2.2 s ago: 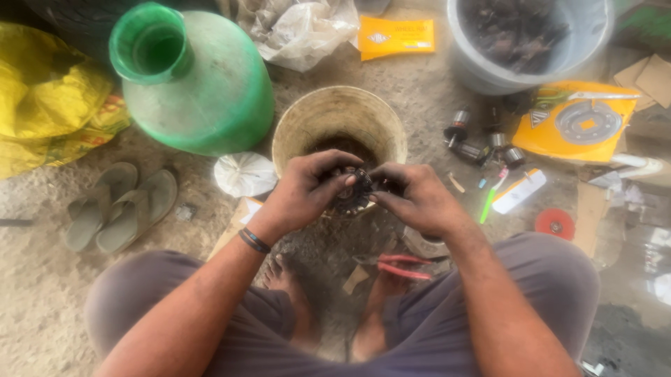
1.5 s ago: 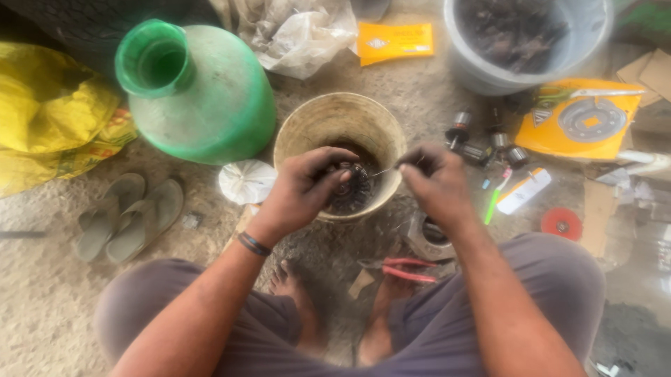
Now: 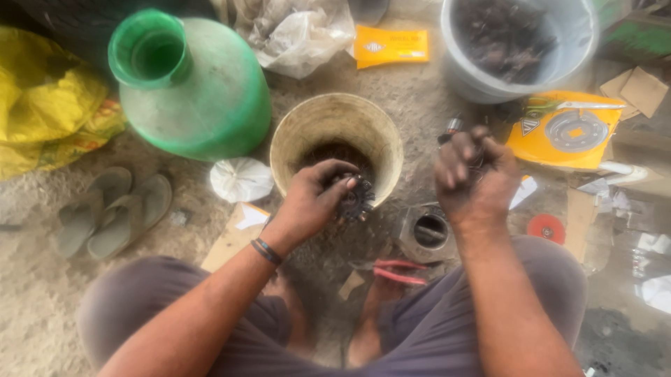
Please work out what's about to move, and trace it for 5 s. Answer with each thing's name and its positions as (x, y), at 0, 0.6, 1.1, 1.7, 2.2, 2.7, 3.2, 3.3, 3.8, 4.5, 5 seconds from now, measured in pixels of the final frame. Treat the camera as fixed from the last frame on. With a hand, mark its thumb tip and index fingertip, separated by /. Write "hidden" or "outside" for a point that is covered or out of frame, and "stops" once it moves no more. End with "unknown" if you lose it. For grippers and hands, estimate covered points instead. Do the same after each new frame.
black toothed stator coil: (353, 196) (345, 185) (343, 186) (335, 180) (331, 165) (336, 174) (323, 164) (326, 167) (327, 167) (338, 178) (345, 185)
tangled bundle of dark copper wire: (473, 171) (386, 193) (377, 198) hidden hidden hidden (391, 187) (399, 183) (411, 178) hidden hidden
left hand: (350, 181)/(353, 170) (343, 167)/(349, 155) (337, 159)/(344, 151) (318, 151)/(319, 139) (331, 142)/(327, 132) (344, 152)/(338, 144) (328, 133)/(321, 129) (332, 141)/(324, 135) (323, 137)/(317, 135) (341, 151)/(333, 147) (351, 161)/(343, 153)
right hand: (476, 136)/(470, 138) (367, 193)/(368, 187) (361, 200)/(365, 186) (315, 237)/(332, 165) (376, 179)/(367, 178) (361, 182)/(357, 177) (373, 183)/(370, 183) (382, 173)/(377, 173) (394, 174)/(392, 176) (370, 173)/(371, 163) (363, 180)/(360, 178)

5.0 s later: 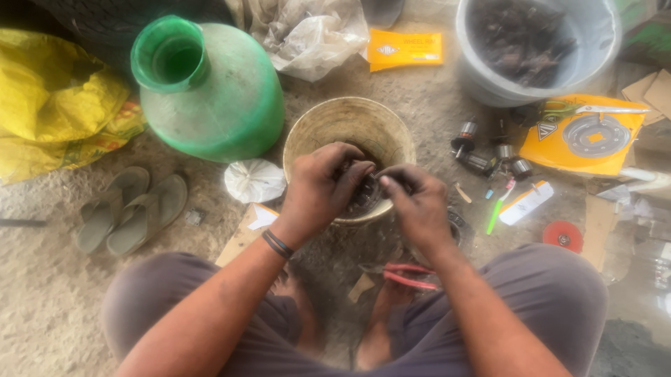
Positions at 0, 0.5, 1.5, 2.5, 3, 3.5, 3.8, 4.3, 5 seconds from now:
black toothed stator coil: (360, 190) (352, 181) (357, 186) (346, 173) (352, 180) (339, 171) (354, 181) (330, 166) (349, 183)
tangled bundle of dark copper wire: hidden hidden (416, 179) hidden hidden hidden hidden hidden (386, 199)
left hand: (365, 165)/(357, 157) (353, 155)/(350, 149) (358, 160)/(354, 155) (340, 141)/(340, 146) (350, 152)/(350, 150) (333, 140)/(333, 141) (357, 157)/(354, 153) (325, 133)/(319, 136) (347, 149)/(347, 152)
right hand: (377, 184)/(375, 182) (396, 177)/(394, 181) (385, 182)/(382, 182) (401, 190)/(381, 173) (387, 178)/(394, 189) (387, 185)/(395, 196) (411, 162)/(418, 176) (409, 172)/(421, 186) (364, 203)/(360, 190)

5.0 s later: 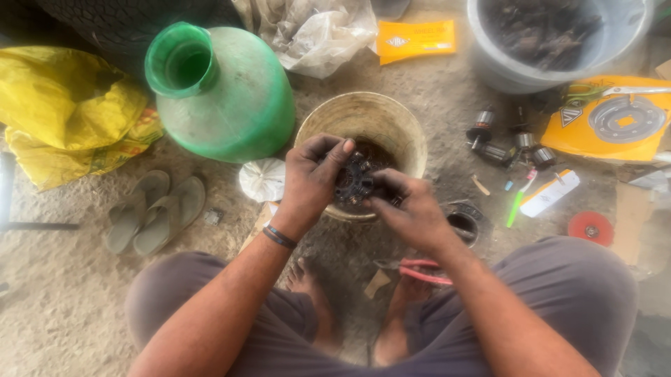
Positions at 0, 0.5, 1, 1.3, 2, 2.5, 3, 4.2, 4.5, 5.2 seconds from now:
black toothed stator coil: (353, 180) (353, 177) (350, 171) (343, 167) (350, 172) (352, 180) (351, 172) (365, 195) (360, 192) (358, 194)
tangled bundle of dark copper wire: (391, 195) hidden hidden hidden (431, 160) (389, 193) hidden (416, 213) (414, 185) (422, 181)
left hand: (350, 146)/(351, 149) (353, 145)/(352, 145) (346, 141)/(347, 141) (344, 140)/(341, 138) (343, 141)/(347, 147) (344, 145)/(349, 146) (338, 142)/(341, 144) (375, 167)/(372, 167) (364, 161)/(364, 164) (360, 166)/(365, 161)
right hand: (369, 200)/(365, 186) (388, 183)/(381, 182) (406, 179)/(392, 174) (427, 173)/(412, 170) (416, 160)/(420, 145) (374, 202)/(365, 184) (377, 187)/(377, 181) (426, 159)/(427, 180) (393, 188)/(393, 185) (397, 182)/(398, 184)

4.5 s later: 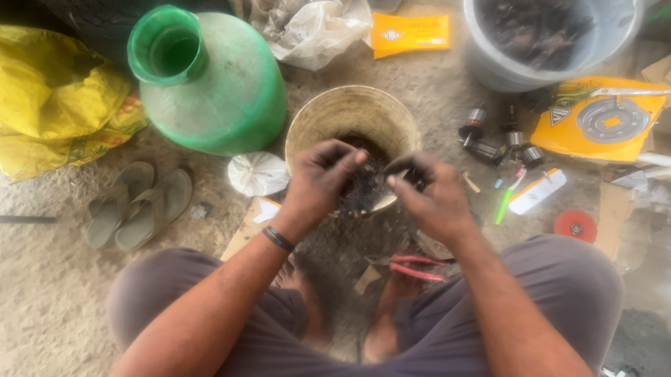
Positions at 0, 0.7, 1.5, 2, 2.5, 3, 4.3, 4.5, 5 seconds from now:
black toothed stator coil: (358, 188) (355, 191) (353, 188) (342, 171) (330, 202) (349, 190) (342, 180) (348, 203) (338, 188)
tangled bundle of dark copper wire: (412, 182) (421, 178) (422, 192) (448, 199) (473, 170) hidden (426, 206) (442, 183) (496, 180)
left hand: (362, 157)/(362, 159) (358, 162)/(363, 156) (360, 156)/(356, 160) (339, 133)/(345, 150) (349, 165)/(346, 174) (355, 155)/(352, 160) (349, 145)/(348, 156) (361, 181)/(354, 183) (337, 153)/(327, 166)
right hand: (391, 184)/(390, 181) (395, 178)/(396, 180) (399, 190)/(396, 186) (435, 155)/(433, 157) (497, 129)/(487, 135) (372, 216)/(367, 193) (440, 153)/(434, 166) (465, 134)/(456, 148) (511, 133)/(498, 151)

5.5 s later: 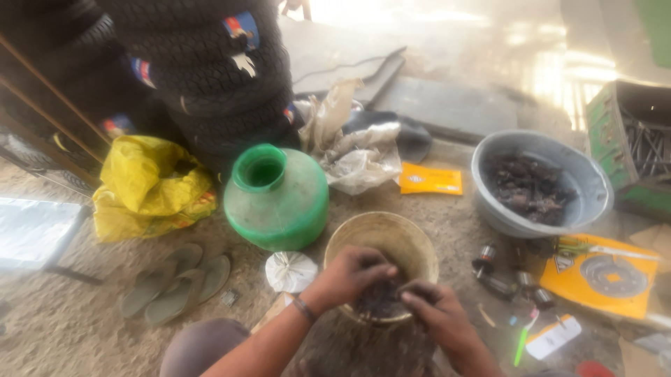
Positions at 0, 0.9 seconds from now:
right hand: (406, 299)/(401, 293) (441, 277)/(434, 278)

